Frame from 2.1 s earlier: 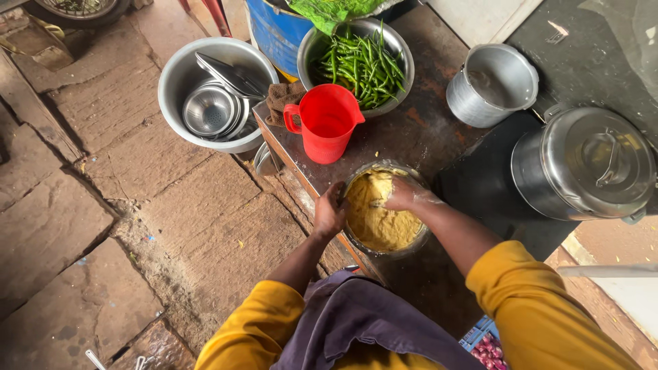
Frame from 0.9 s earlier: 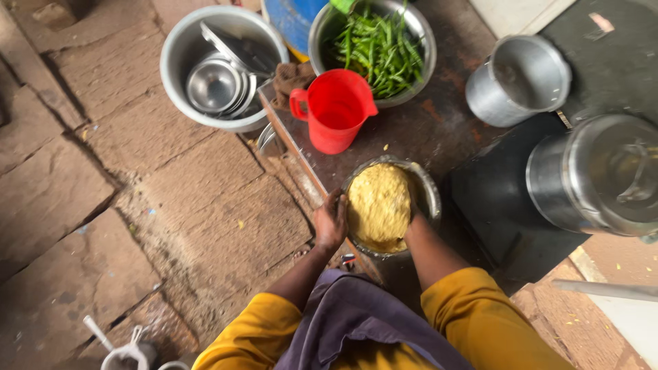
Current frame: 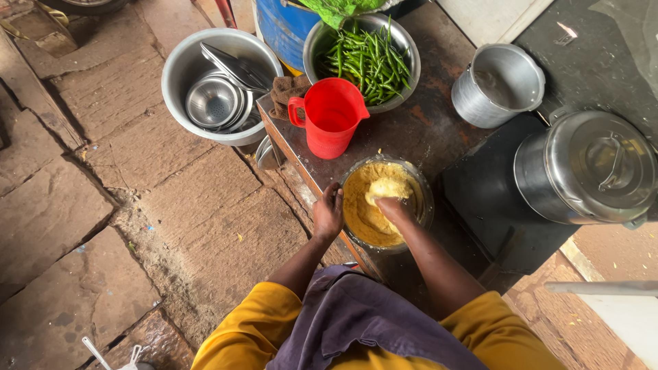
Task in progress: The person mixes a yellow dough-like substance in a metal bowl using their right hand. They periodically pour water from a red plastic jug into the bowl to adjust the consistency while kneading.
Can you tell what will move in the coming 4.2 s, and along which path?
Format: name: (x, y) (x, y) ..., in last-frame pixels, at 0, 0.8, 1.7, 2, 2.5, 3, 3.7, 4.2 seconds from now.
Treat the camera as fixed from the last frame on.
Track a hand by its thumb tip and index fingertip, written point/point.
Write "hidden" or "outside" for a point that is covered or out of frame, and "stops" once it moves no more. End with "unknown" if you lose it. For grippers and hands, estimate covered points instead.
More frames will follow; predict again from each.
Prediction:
right hand: (377, 195)/(382, 201) (387, 202)/(393, 209) (388, 191)/(391, 207) (394, 199)/(398, 210) (363, 221)/(369, 224) (357, 226)/(362, 226) (393, 206)/(397, 206) (381, 194)/(385, 196)

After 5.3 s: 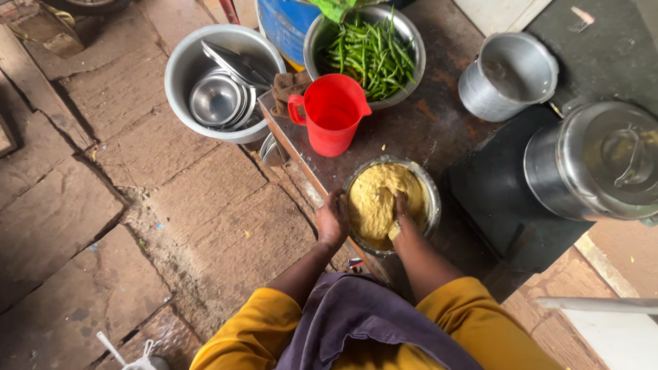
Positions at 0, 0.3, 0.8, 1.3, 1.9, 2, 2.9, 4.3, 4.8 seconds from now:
right hand: (379, 189)/(380, 194) (385, 192)/(387, 201) (367, 210)/(371, 216) (378, 200)/(380, 205) (374, 190)/(372, 190) (371, 185)/(364, 182) (388, 189)/(384, 197) (414, 206)/(400, 199) (448, 226)/(420, 230)

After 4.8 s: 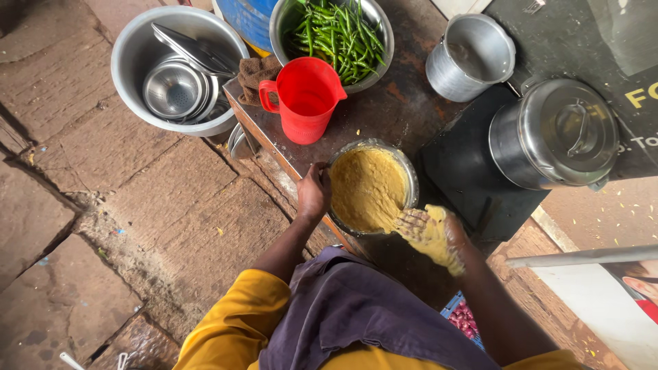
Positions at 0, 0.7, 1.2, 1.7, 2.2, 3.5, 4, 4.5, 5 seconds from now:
right hand: (431, 204)/(405, 209) (412, 192)/(398, 191) (416, 185)/(402, 182) (359, 224)/(365, 183) (402, 253)/(398, 225) (399, 193)/(399, 187) (406, 186)/(400, 182) (360, 225)/(373, 187) (413, 235)/(406, 230)

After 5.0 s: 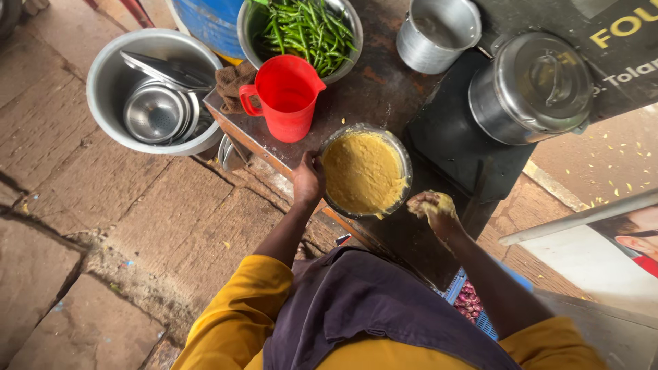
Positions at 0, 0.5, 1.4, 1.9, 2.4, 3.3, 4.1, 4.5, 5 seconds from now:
right hand: (416, 208)/(408, 204) (397, 224)/(386, 220) (419, 221)/(393, 192) (417, 218)/(408, 205) (425, 218)/(418, 206) (405, 198)/(408, 189) (398, 239)/(396, 193) (410, 217)/(399, 201) (372, 193)/(369, 187)

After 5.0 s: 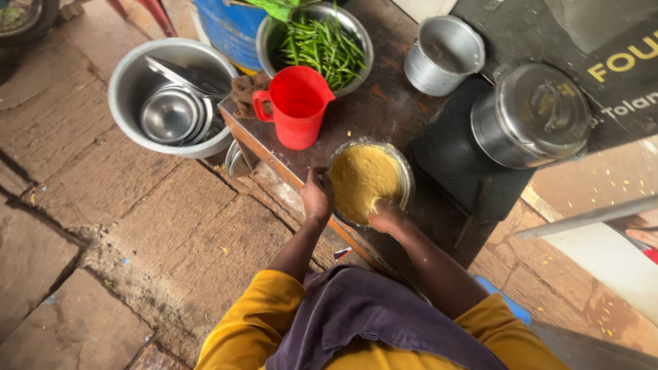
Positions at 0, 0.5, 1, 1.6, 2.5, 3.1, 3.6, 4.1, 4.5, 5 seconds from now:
left hand: (326, 172)/(324, 170) (326, 175)/(326, 172) (328, 174)/(326, 171) (328, 174)/(326, 172) (330, 173)/(329, 170) (336, 175)/(329, 171) (332, 186)/(328, 179) (329, 181)/(331, 179) stops
right hand: (375, 212)/(372, 206) (347, 190)/(343, 184) (391, 169)/(392, 163) (388, 182)/(387, 186) (377, 177)/(383, 166) (383, 184)/(360, 171) (369, 187)/(370, 183) (365, 178)/(358, 182) (389, 161)/(366, 157) (381, 171)/(374, 166)

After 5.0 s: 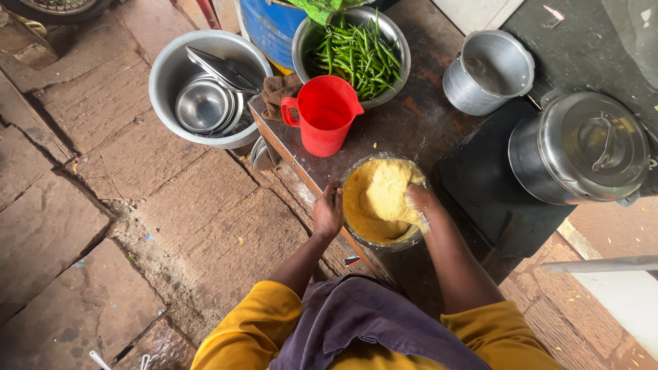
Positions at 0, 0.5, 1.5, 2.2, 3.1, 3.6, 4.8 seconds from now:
right hand: (400, 184)/(393, 178) (379, 207)/(386, 194) (381, 200)/(380, 202) (386, 195)/(388, 195) (365, 211)/(362, 200) (386, 201)/(385, 187) (382, 191)/(376, 199)

